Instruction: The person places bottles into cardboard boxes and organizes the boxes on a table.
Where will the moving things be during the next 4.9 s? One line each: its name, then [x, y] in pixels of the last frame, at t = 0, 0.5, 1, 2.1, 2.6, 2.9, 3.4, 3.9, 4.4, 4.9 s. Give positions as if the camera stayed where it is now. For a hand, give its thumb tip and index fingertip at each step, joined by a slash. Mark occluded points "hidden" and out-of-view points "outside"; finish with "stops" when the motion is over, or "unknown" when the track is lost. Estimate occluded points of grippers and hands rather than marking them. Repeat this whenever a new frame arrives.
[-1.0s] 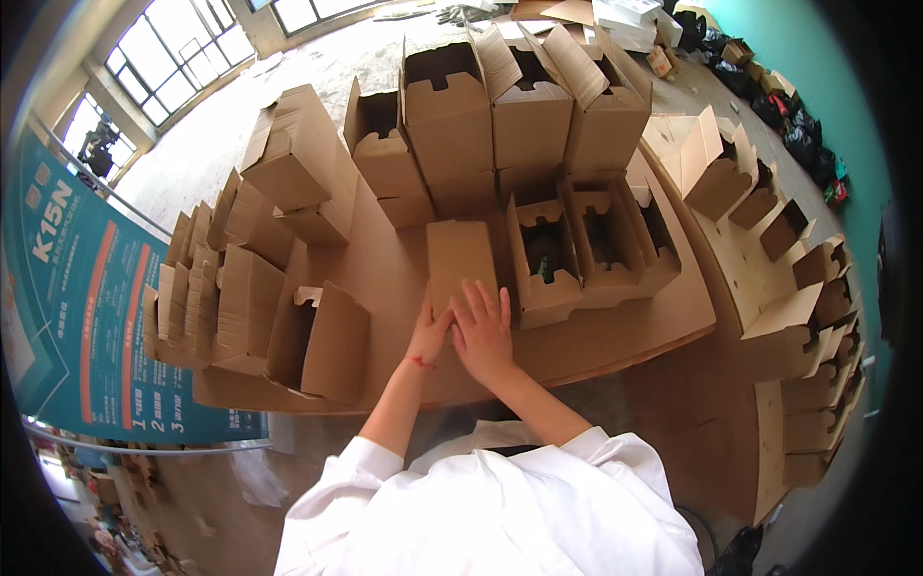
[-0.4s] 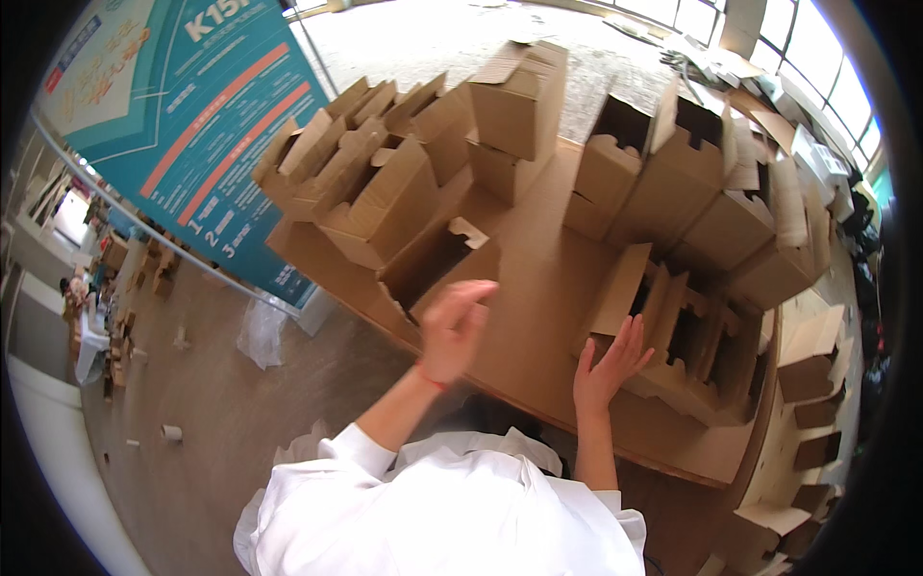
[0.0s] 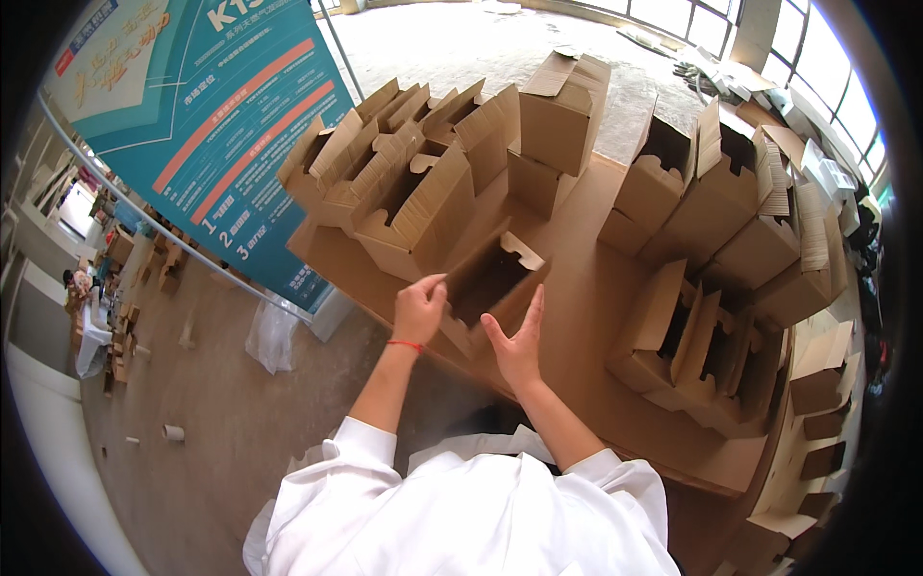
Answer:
small brown cardboard box: [490, 292] [570, 306] [566, 303] [557, 297] [558, 295] [557, 292] [547, 300] [554, 295] stops
large brown cardboard box: [418, 216] [426, 213] [422, 234] [429, 254] [455, 254] stops
clear plastic bottle with green cap: hidden hidden hidden hidden hidden hidden [519, 287] [525, 297] [533, 297] [543, 303]
left hand: [445, 284]/[443, 274] [424, 208]/[407, 196] [441, 272]/[426, 278] [438, 292]/[448, 284] [442, 289]/[446, 261] [433, 266]/[429, 225] [519, 301]/[545, 226] [539, 318]/[566, 277] [568, 295]/[549, 248] [552, 286]/[566, 269]
right hand: [489, 318]/[542, 285] [594, 336]/[613, 289] [586, 327]/[598, 287] [559, 322]/[580, 288] [560, 322]/[584, 291] [557, 321]/[582, 289] [552, 323]/[569, 290] [545, 336]/[568, 308] [520, 346]/[565, 306] [521, 358]/[565, 301]

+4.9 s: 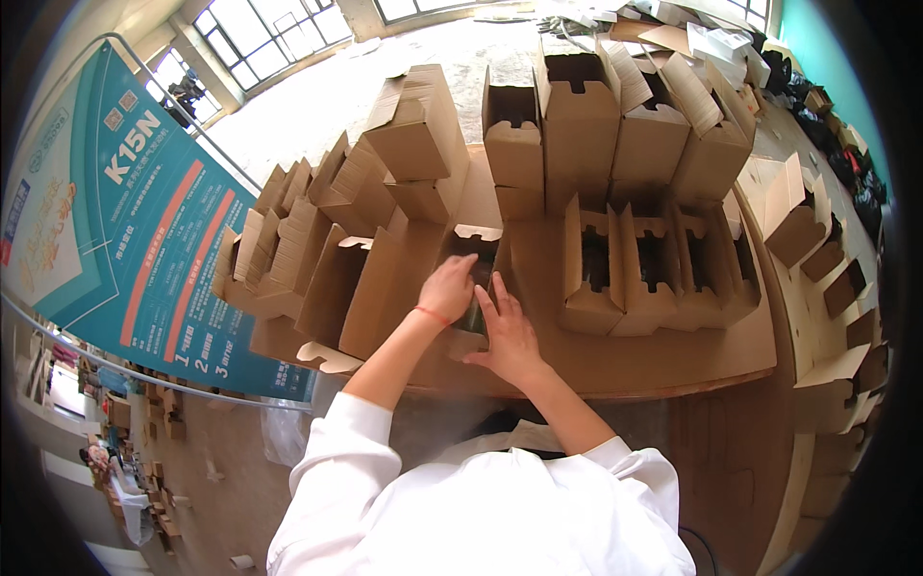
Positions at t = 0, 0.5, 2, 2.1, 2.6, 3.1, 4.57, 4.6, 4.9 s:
small brown cardboard box: [470, 285] [473, 278] [545, 264] stops
large brown cardboard box: [352, 295] [352, 295] [352, 295] [340, 307] [382, 299] [404, 292] [399, 296] stops
medium brown cardboard box: [288, 262] [288, 262] [288, 262] [288, 262] [288, 262] [295, 268] [312, 305] [307, 308] [292, 297]
left hand: [470, 280]/[477, 259] [448, 319]/[450, 267] [361, 341]/[350, 332] [381, 348]/[375, 340] [294, 305]/[296, 299] [323, 283]/[319, 292] [353, 317]/[343, 303] [350, 317]/[339, 301] [301, 301]/[300, 274]
right hand: [470, 355]/[481, 287] [471, 311]/[469, 276] [522, 310]/[528, 267] [502, 308]/[511, 263] [438, 317]/[444, 292] [460, 311]/[460, 281] [460, 317]/[462, 289] [457, 317]/[460, 289] [451, 316]/[457, 287]

